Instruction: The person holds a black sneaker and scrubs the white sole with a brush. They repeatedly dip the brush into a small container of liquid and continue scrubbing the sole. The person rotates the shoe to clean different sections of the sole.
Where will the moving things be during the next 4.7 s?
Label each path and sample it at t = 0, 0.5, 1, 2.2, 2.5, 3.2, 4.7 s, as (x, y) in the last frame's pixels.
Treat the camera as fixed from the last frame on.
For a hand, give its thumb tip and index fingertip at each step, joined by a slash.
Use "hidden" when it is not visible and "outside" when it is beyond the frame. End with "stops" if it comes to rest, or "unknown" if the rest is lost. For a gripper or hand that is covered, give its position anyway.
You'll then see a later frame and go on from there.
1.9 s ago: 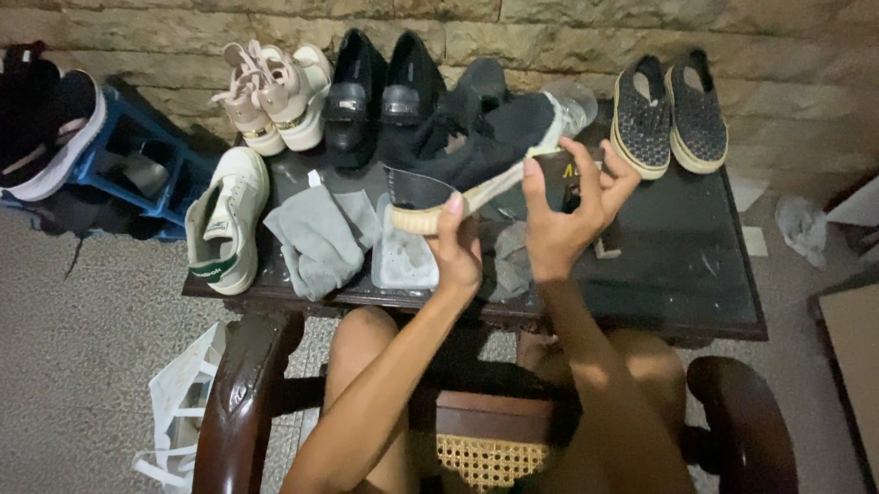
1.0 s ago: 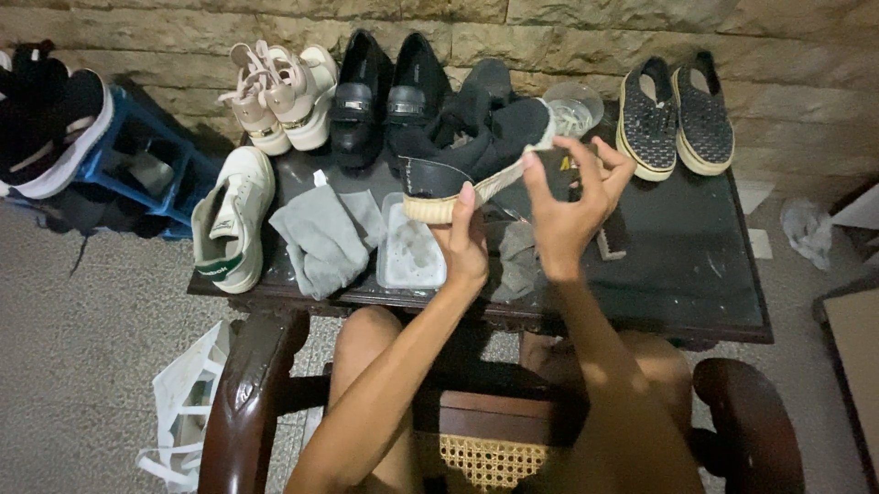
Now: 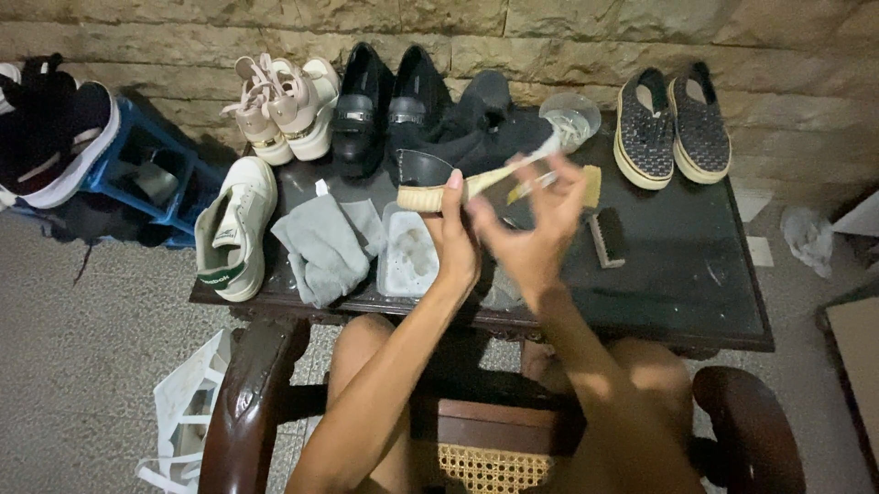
dark wooden scrub brush with pale bristles: (516, 191) (541, 179) (521, 193) (560, 179) (566, 176) (507, 202) (544, 159)
left hand: (466, 167)/(441, 162) (445, 173)/(425, 162) (459, 186)/(451, 181) (479, 198)/(450, 170) (451, 184)/(437, 168) (451, 176)/(443, 163) (477, 176)/(460, 156)
right hand: (467, 202)/(511, 160) (504, 179)/(548, 145) (479, 201)/(515, 165) (521, 166)/(559, 143) (526, 165)/(565, 142) (462, 220)/(481, 195) (496, 183)/(509, 165)

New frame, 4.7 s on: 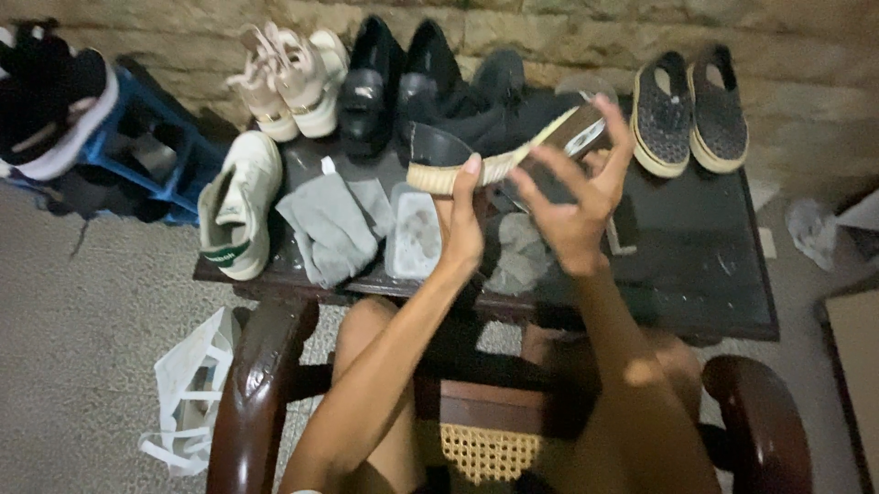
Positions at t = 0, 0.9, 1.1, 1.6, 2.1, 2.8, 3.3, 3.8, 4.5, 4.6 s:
dark wooden scrub brush with pale bristles: (566, 141) (571, 141) (562, 140) (545, 163) (565, 177) (569, 168) (616, 142) (554, 172) (633, 154) (617, 167)
left hand: (495, 158)/(476, 137) (475, 161)/(445, 132) (482, 152)/(448, 137) (471, 155)/(448, 141) (503, 181)/(467, 152) (467, 155)/(447, 148) (427, 155)/(446, 141) (391, 143)/(424, 135) (396, 146)/(431, 138) (404, 147)/(437, 141)
right hand: (514, 166)/(530, 147) (523, 161)/(536, 149) (515, 157)/(531, 141) (493, 191)/(511, 175) (515, 182)/(553, 163) (517, 168)/(551, 146) (604, 123)/(623, 110) (505, 188)/(538, 162) (601, 138)/(640, 117) (571, 164)/(616, 141)

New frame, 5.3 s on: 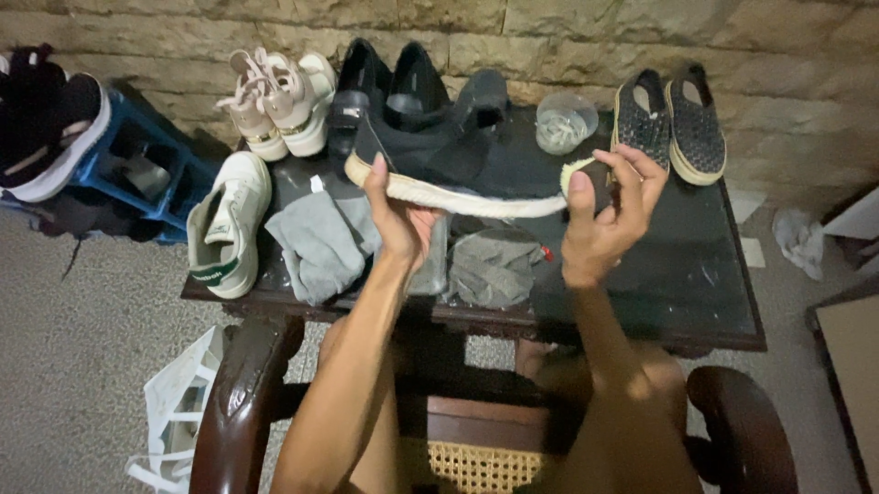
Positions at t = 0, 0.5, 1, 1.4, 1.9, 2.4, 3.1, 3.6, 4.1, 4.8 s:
dark wooden scrub brush with pale bristles: (591, 184) (533, 203) (585, 185) (599, 177) (572, 181) (575, 185) (595, 178) (580, 179) (596, 174) (586, 190)
left hand: (377, 162)/(415, 157) (410, 172)/(429, 165) (396, 168)/(419, 161) (383, 167)/(415, 158) (370, 165)/(404, 158) (365, 167)/(403, 159) (377, 162)/(410, 155) (380, 167)/(408, 161) (366, 170)/(403, 158) (373, 163)/(411, 150)
right hand: (576, 173)/(599, 155) (486, 201)/(531, 182) (547, 179)/(576, 166) (576, 157)/(602, 145) (527, 184)/(561, 167) (531, 180)/(562, 161) (568, 158)/(594, 147) (551, 160)/(575, 151) (585, 156)/(598, 145) (561, 170)/(580, 162)

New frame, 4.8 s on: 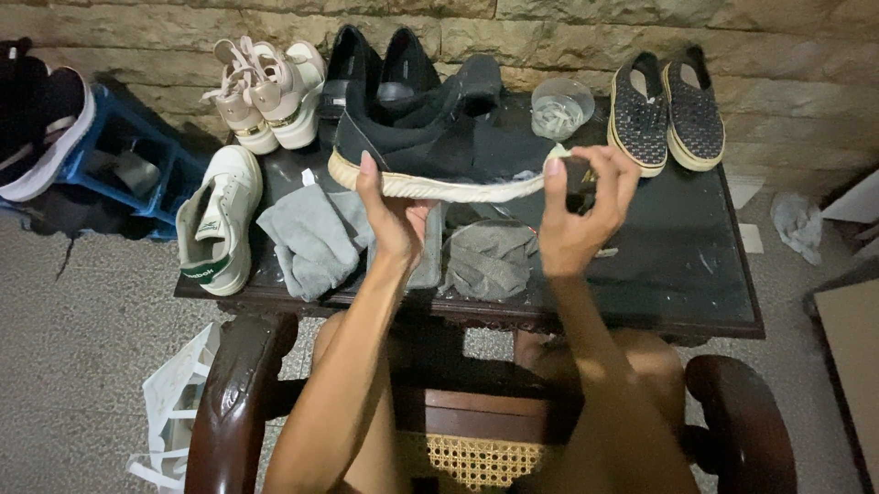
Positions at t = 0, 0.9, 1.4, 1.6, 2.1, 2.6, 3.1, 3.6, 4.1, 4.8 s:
black sneaker with white sole: (442, 154) (435, 145) (435, 148) (442, 154) (438, 152) (443, 146) (456, 141) (457, 144) (452, 149) (449, 148)
dark wooden scrub brush with pale bristles: (580, 178) (550, 178) (527, 193) (582, 161) (560, 172) (544, 172) (532, 179) (506, 192) (526, 166) (471, 196)
left hand: (361, 155)/(400, 141) (351, 158)/(391, 143) (366, 159)/(395, 148) (361, 162)/(397, 149) (377, 171)/(393, 155) (381, 171)/(400, 153) (401, 163)/(410, 149) (418, 163)/(413, 145) (423, 169)/(409, 158) (400, 168)/(417, 154)
right hand: (554, 159)/(573, 149) (504, 180)/(533, 158) (480, 192)/(507, 173) (563, 140)/(579, 133) (522, 159)/(552, 145) (502, 169)/(527, 153) (486, 171)/(510, 158) (463, 198)/(483, 177) (488, 172)/(507, 153) (434, 226)/(433, 201)

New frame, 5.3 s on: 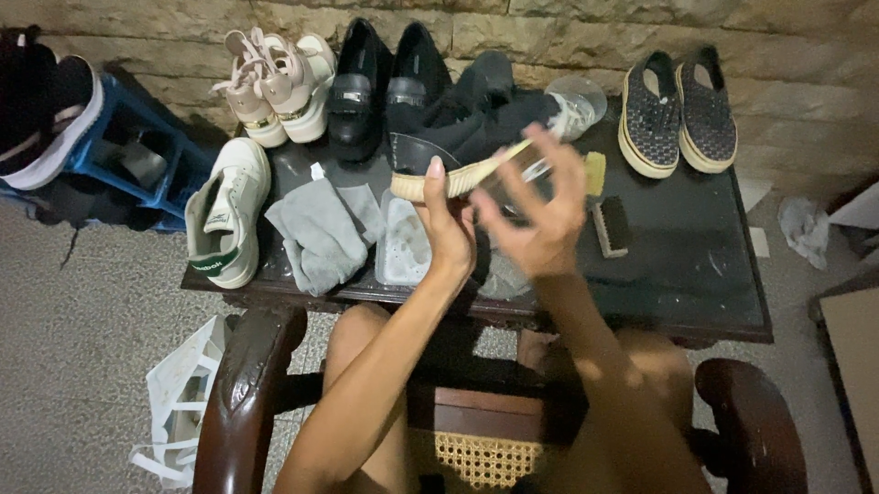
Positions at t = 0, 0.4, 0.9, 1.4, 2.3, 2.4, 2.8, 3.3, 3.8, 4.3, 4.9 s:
dark wooden scrub brush with pale bristles: (514, 174) (512, 183) (538, 163) (524, 172) (521, 178) (547, 162) (517, 188) (540, 170) (509, 198) (541, 164) (550, 157)
left hand: (437, 152)/(428, 146) (437, 166)/(431, 155) (447, 153)/(426, 146) (429, 168)/(424, 158) (432, 173)/(433, 166) (438, 172)/(428, 165) (452, 170)/(433, 156) (447, 178)/(440, 154) (455, 174)/(445, 158) (436, 158)/(431, 151) (428, 162)/(425, 155)
right hand: (479, 192)/(491, 158) (476, 202)/(487, 172) (501, 168)/(520, 135) (487, 181)/(505, 149) (485, 181)/(498, 155) (513, 156)/(527, 132) (479, 193)/(493, 168) (505, 174)/(523, 150) (464, 205)/(481, 183) (508, 160)/(522, 136) (516, 153)/(528, 132)

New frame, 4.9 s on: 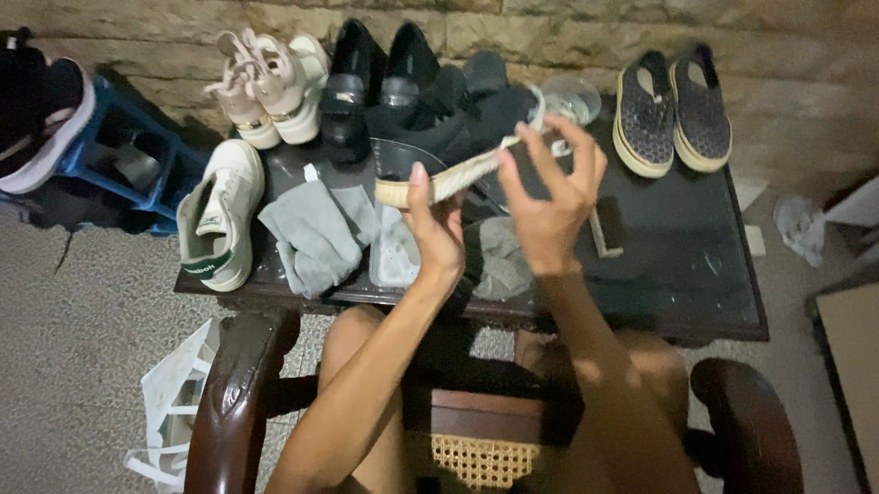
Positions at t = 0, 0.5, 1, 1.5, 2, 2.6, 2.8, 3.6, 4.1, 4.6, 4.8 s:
black sneaker with white sole: (456, 141) (460, 142) (463, 139) (461, 142) (462, 140) (465, 142) (469, 141) (460, 137) (464, 142) (473, 144) (476, 142)
dark wooden scrub brush with pale bristles: (538, 155) (499, 174) (500, 182) (548, 153) (485, 188) (503, 176) (504, 180) (562, 147) (533, 169) (503, 180) (519, 181)
left hand: (416, 162)/(414, 154) (416, 156)/(421, 142) (419, 165)/(420, 155) (425, 167)/(420, 163) (431, 157)/(433, 148) (422, 154)/(422, 145) (422, 167)/(427, 158) (419, 159)/(419, 151) (430, 161)/(429, 153) (434, 161)/(438, 149) (440, 167)/(438, 152)
right hand: (505, 152)/(515, 130) (464, 195)/(470, 177) (455, 198)/(459, 187) (516, 145)/(531, 121) (441, 206)/(451, 189) (461, 202)/(465, 194) (454, 210)/(456, 198) (532, 137)/(546, 113) (498, 169)/(509, 144) (459, 193)/(471, 173) (479, 186)/(493, 163)

